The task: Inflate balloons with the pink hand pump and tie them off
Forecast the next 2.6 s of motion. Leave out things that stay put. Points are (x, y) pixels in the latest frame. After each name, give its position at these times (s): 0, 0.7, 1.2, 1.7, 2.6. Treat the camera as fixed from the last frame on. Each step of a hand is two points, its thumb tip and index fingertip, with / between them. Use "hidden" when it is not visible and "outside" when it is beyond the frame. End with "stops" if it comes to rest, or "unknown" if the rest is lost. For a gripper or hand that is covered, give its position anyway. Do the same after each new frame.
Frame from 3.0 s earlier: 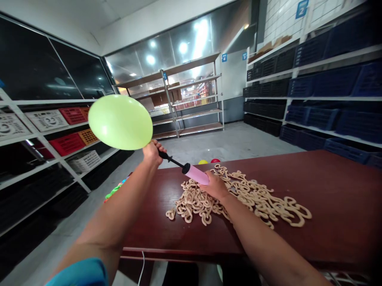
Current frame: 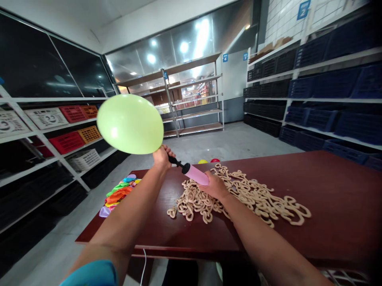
light green inflated balloon: (130, 124) (146, 123) (109, 118) (147, 137) (137, 136)
left hand: (168, 147)/(164, 148) (178, 148)/(175, 149) (154, 141)/(150, 142) (175, 154)/(172, 156) (173, 155)/(170, 156)

